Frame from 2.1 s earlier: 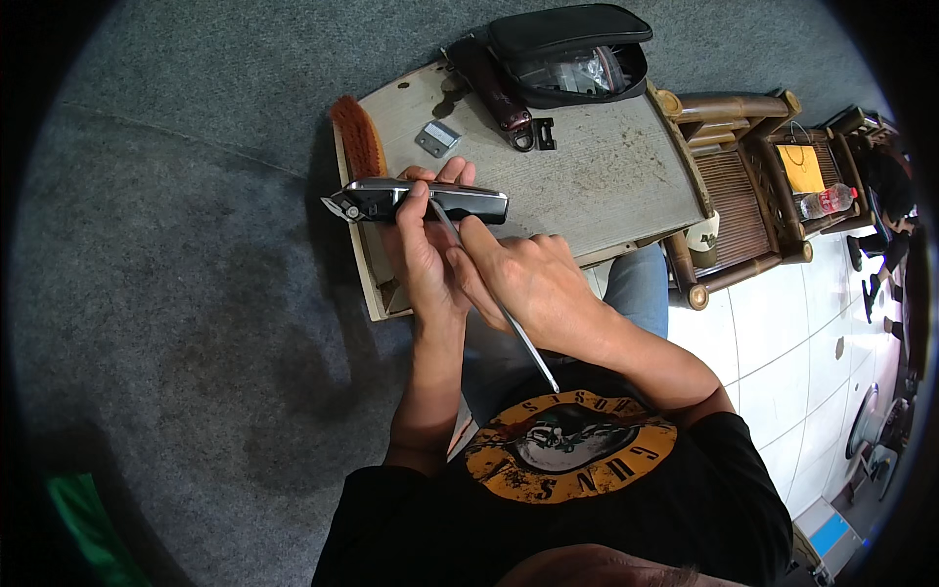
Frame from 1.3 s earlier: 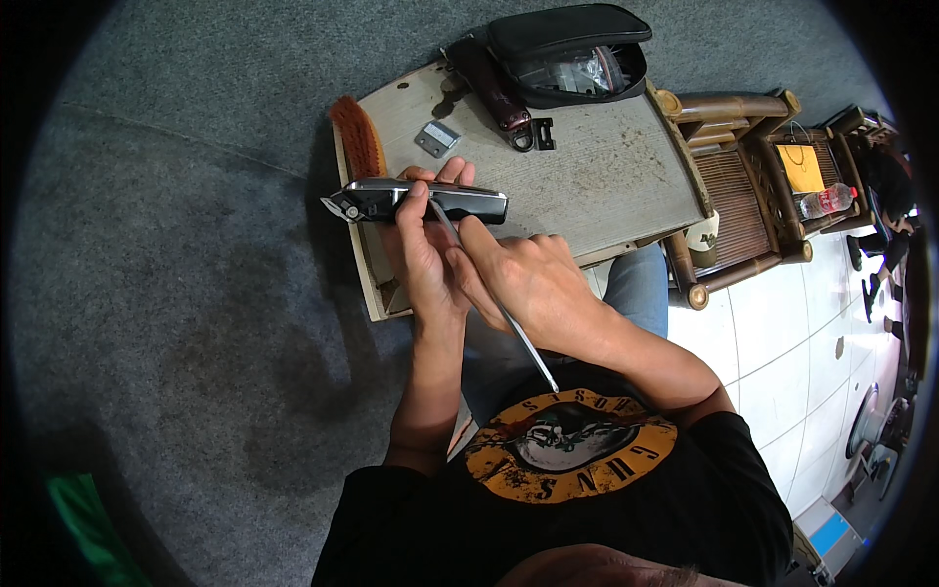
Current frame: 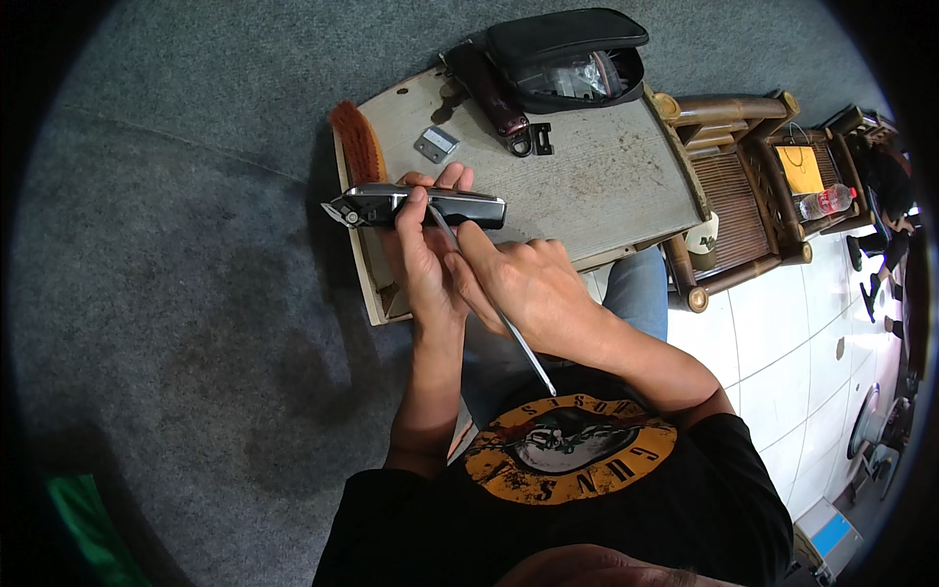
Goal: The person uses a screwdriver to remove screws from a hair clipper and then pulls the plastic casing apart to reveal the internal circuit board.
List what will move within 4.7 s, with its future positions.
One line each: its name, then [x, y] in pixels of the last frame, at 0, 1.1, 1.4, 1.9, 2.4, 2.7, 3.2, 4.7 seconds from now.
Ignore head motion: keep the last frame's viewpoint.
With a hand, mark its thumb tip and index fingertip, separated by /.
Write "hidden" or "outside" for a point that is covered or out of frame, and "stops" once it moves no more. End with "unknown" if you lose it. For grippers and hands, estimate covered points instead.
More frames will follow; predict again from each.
metal screwdriver shaft: [496, 301] [495, 302] [495, 301] [494, 301] [495, 300] [495, 300] [492, 304] [539, 274]
right hand: [458, 267]/[483, 261] [456, 267]/[484, 261] [457, 269]/[485, 262] [456, 267]/[484, 261] [457, 268]/[484, 261] [457, 268]/[483, 261] [458, 268]/[483, 258] [488, 252]/[497, 256]

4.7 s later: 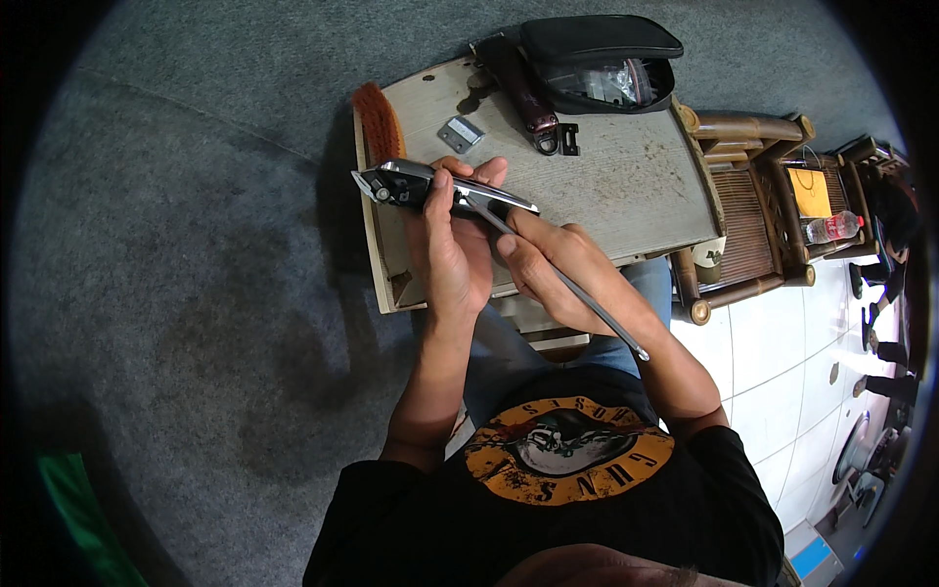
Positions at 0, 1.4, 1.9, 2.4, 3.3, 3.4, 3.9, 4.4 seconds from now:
black and silver hair clipper: [446, 192] [448, 191] [447, 192] [450, 189] [450, 213] [447, 218] [455, 220] [462, 221]
metal screwdriver shaft: [558, 274] [540, 288] [544, 283] [544, 283] [717, 226] [707, 223] [654, 195] [654, 190]
green screwdriver handle: hidden hidden hidden hidden [683, 246] [673, 245] [627, 229] [629, 223]
left hand: [434, 174]/[455, 168] [460, 176]/[459, 165] [450, 175]/[463, 168] [447, 171]/[462, 167] [421, 180]/[446, 167] [425, 179]/[451, 164] [420, 182]/[475, 153] [413, 184]/[482, 160]
right hand: [509, 247]/[517, 252] [498, 248]/[509, 241] [503, 246]/[505, 236] [502, 245]/[512, 238] [695, 187]/[640, 180] [679, 185]/[629, 185] [623, 157]/[594, 183] [645, 130]/[602, 188]

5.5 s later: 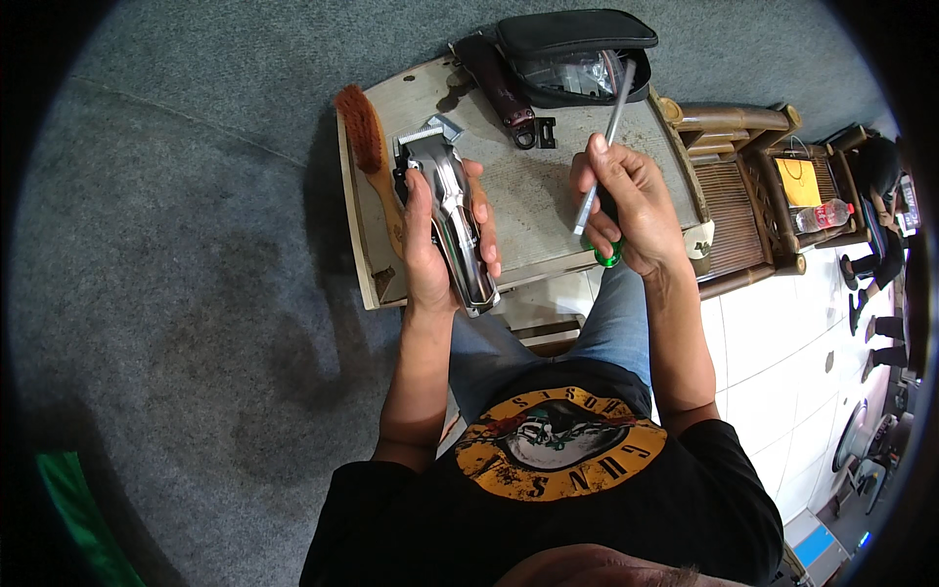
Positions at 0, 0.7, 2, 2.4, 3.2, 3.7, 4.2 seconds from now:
metal screwdriver shaft: [607, 147] [582, 182] [568, 188] stops
green screwdriver handle: [607, 217] [637, 209] [612, 200] stops
right hand: [596, 139]/[576, 184] [597, 209]/[595, 186] [579, 202]/[583, 184] [577, 203]/[583, 186] [578, 203]/[581, 186] [578, 203]/[582, 186] [580, 199]/[595, 192]

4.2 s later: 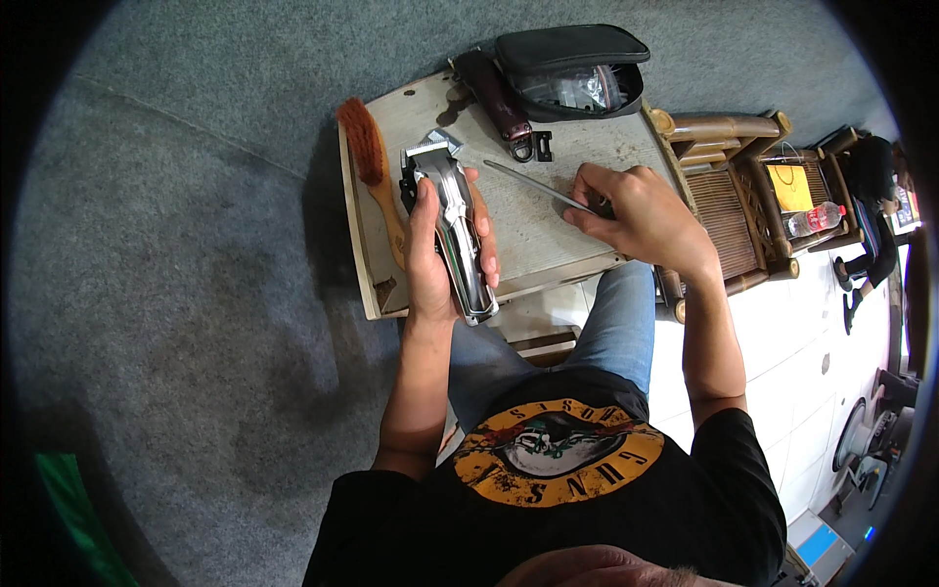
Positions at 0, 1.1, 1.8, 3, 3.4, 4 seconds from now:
metal screwdriver shaft: [562, 198] [576, 176] [576, 177] hidden hidden [572, 180]
green screwdriver handle: [605, 210] [582, 222] [582, 224] hidden hidden [580, 227]
right hand: [576, 209]/[591, 202] [535, 182]/[551, 190] [532, 190]/[550, 193] unknown

